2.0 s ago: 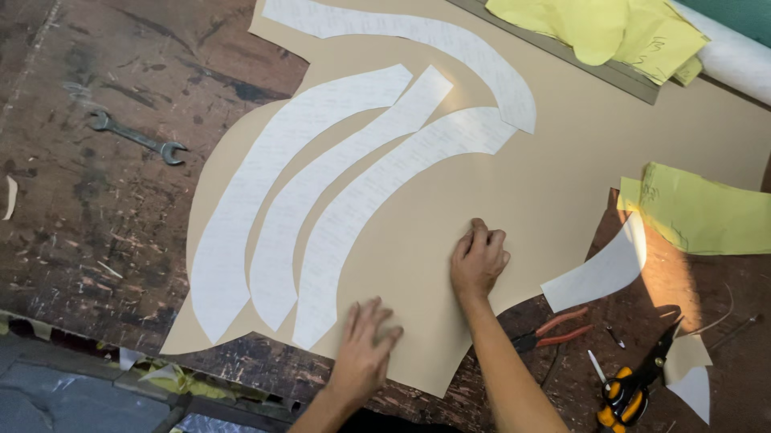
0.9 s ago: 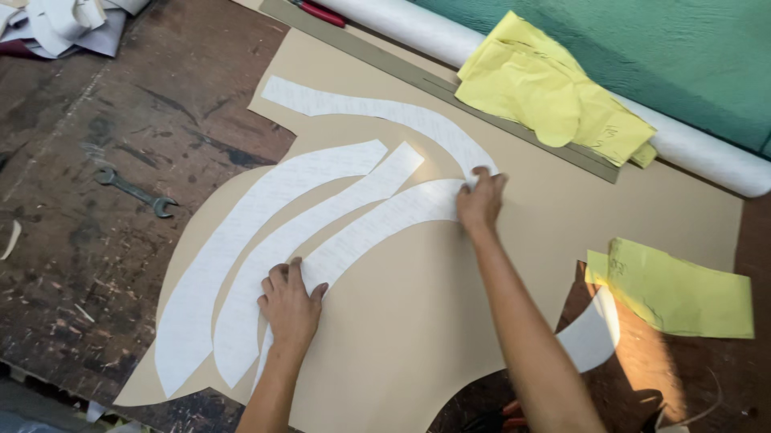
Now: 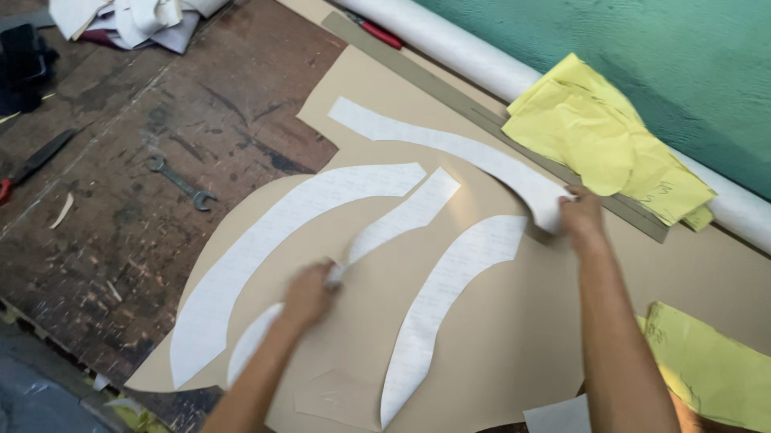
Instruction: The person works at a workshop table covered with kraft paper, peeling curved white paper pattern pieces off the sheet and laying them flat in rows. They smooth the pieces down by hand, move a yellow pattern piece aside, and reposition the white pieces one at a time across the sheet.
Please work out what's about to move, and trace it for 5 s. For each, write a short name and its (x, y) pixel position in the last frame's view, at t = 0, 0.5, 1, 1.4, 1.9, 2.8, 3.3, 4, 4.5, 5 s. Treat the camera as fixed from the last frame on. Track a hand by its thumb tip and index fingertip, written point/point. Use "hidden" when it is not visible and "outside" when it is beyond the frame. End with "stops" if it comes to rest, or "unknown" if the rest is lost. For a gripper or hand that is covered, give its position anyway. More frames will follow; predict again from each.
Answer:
narrow curved white pattern strip: (347, 259) (415, 290) (388, 278) (377, 258) (323, 264) (305, 262) (301, 268) (309, 260) (308, 262) (288, 262)
long curved white pattern strip: (464, 147) (399, 418) stops
left hand: (343, 289)/(337, 268) (443, 389)/(415, 302) (358, 376)/(351, 295) (353, 365)/(371, 316) (270, 345)/(263, 316) (221, 375)/(214, 360) (202, 387)/(194, 369) (274, 340)/(256, 318) (260, 341)/(249, 330) (236, 343)/(231, 327)
right hand: (559, 198)/(564, 186) (494, 383)/(480, 359) (456, 237)/(450, 233) (484, 178)/(481, 171) (431, 211)/(432, 215) (427, 197)/(427, 194) (433, 208)/(436, 196) (437, 212)/(440, 201) (432, 213)/(432, 202) (411, 212)/(412, 203)

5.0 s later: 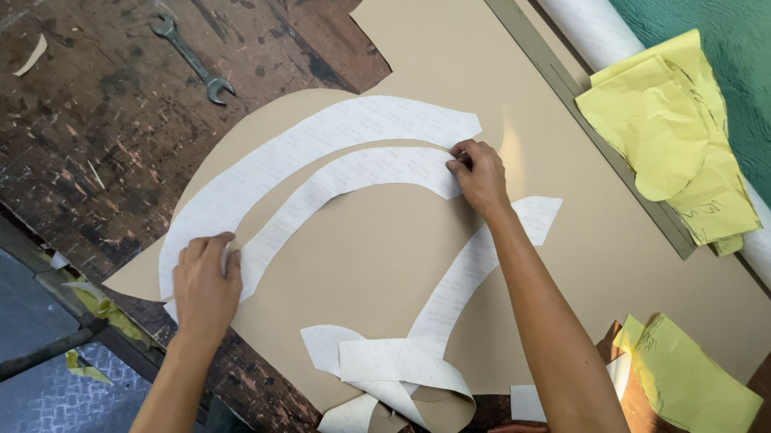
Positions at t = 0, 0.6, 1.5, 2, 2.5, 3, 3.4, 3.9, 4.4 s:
narrow curved white pattern strip: (323, 186) (317, 185) (644, 255) (647, 267) stops
long curved white pattern strip: (388, 363) (388, 363) (388, 363) (404, 347) (476, 381) (348, 390) (293, 348) (281, 301) (347, 277)
left hand: (236, 257)/(232, 239) (307, 259)/(299, 223) (348, 351)/(359, 316) (342, 346)/(344, 329) (333, 350)/(339, 336) (293, 279)/(303, 241) (270, 353)/(318, 321) (279, 169)/(338, 148) (407, 141)/(451, 132)
right hand: (451, 163)/(455, 154) (454, 177)/(465, 160) (668, 399)/(711, 400) (473, 346)/(466, 321) (604, 415)/(596, 400) (368, 413)/(366, 384) (309, 362)/(327, 345) outside/(312, 394) (272, 405)/(312, 377)

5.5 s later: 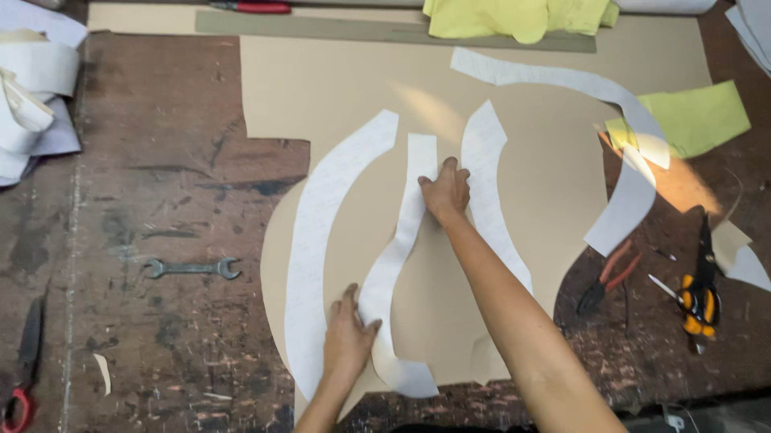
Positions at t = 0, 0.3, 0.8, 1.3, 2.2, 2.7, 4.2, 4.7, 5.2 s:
wide curved white pattern strip: (485, 204) (485, 204) (485, 204) (485, 204) (485, 204) (485, 204) (485, 204) (485, 204) (481, 225)
long curved white pattern strip: (385, 267) (391, 269) (391, 234) (378, 241) (358, 234) (356, 236) (382, 251) stops
left hand: (379, 322)/(351, 282) (374, 315)/(370, 300) (389, 297)/(367, 267) (359, 292)/(346, 274) (337, 294)/(334, 275) (334, 292)/(335, 276) (353, 306)/(341, 265) (347, 302)/(336, 263) (344, 300)/(331, 263)
right hand: (423, 181)/(448, 167) (431, 171)/(436, 168) (444, 150)/(453, 145) (432, 164)/(442, 153) (426, 151)/(434, 146) (425, 151)/(430, 143) (394, 367)/(391, 339) (547, 315)/(564, 305) (498, 280)/(506, 272)

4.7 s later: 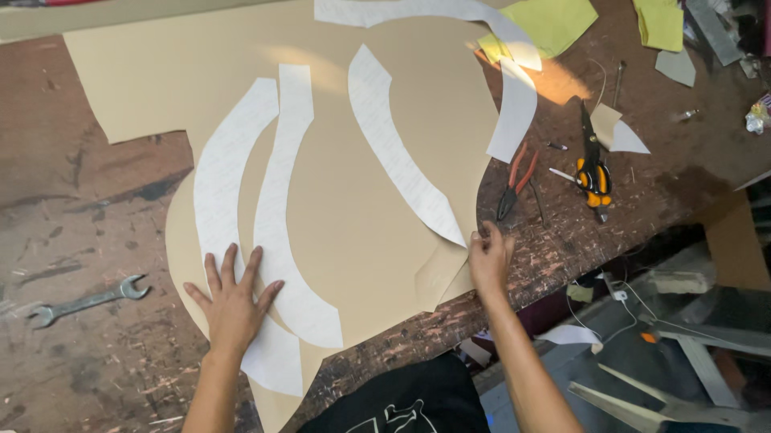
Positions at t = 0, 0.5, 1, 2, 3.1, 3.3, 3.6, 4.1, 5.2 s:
wide curved white pattern strip: (392, 154) (385, 170) (377, 201) (379, 209) (333, 203) (335, 204) (326, 195) stops
left hand: (282, 285)/(258, 251) (277, 284)/(252, 252) (342, 250)/(327, 238) (367, 181)/(362, 172) (328, 135)/(312, 110) (330, 123)/(322, 99) (321, 116)/(317, 95) (318, 123)/(317, 103) (328, 227)/(324, 198)
right hand: (473, 234)/(486, 221) (424, 218)/(429, 209) (380, 224)/(379, 226) (398, 243)/(399, 249) (382, 286)/(384, 280) (381, 279)/(384, 268) (378, 284)/(377, 270) (375, 292)/(371, 278) (386, 301)/(391, 277)

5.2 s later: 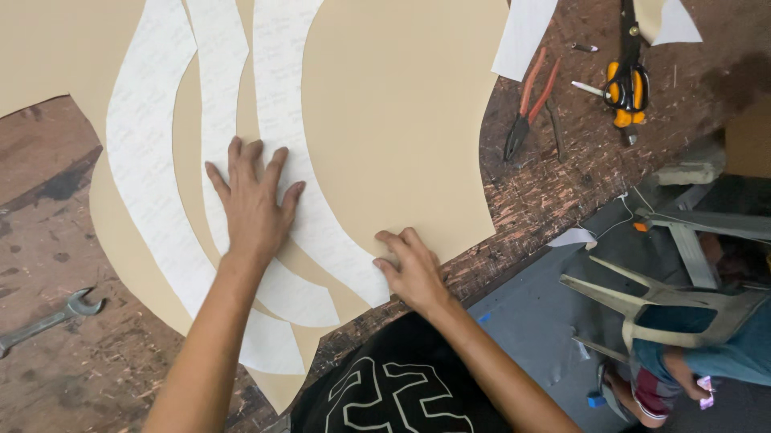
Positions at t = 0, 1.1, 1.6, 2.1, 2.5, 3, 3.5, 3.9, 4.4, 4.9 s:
wide curved white pattern strip: (289, 150) (289, 161) (286, 170) (289, 176) (282, 151) stops
left hand: (297, 188)/(283, 154) (265, 143)/(260, 146) (262, 144)/(257, 146) (267, 164)/(259, 142) (321, 203)/(301, 162) (306, 141)/(284, 93) (305, 102)/(288, 52) (301, 159)/(287, 111) (298, 244)/(305, 206) (319, 288)/(333, 252)
right hand: (378, 262)/(379, 234) (362, 255)/(362, 240) (364, 267)/(362, 246) (363, 273)/(361, 249) (366, 294)/(356, 262) (366, 296)/(353, 267) (368, 298)/(354, 268) (370, 283)/(356, 254) (381, 298)/(358, 279) (390, 310)/(370, 285)

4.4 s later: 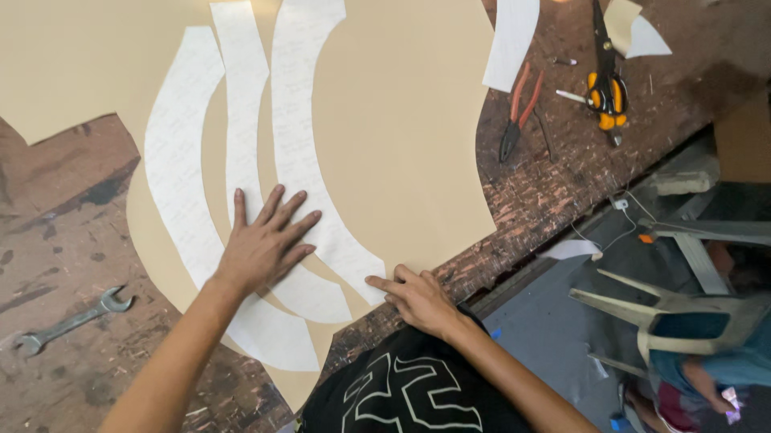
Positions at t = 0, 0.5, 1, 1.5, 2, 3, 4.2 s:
long yellow pattern piece: outside outside outside outside outside outside (426, 117)
left hand: (312, 247)/(317, 212) (331, 288)/(344, 254) (344, 310)/(351, 287) (376, 321)/(380, 301) (456, 228)/(447, 195) (442, 276)/(431, 258) (415, 218)/(380, 211)
right hand: (391, 299)/(368, 281) (399, 311)/(380, 287) (404, 299)/(398, 260) (419, 261)/(413, 247) (475, 193)/(470, 182) outside (447, 140)/(442, 135)

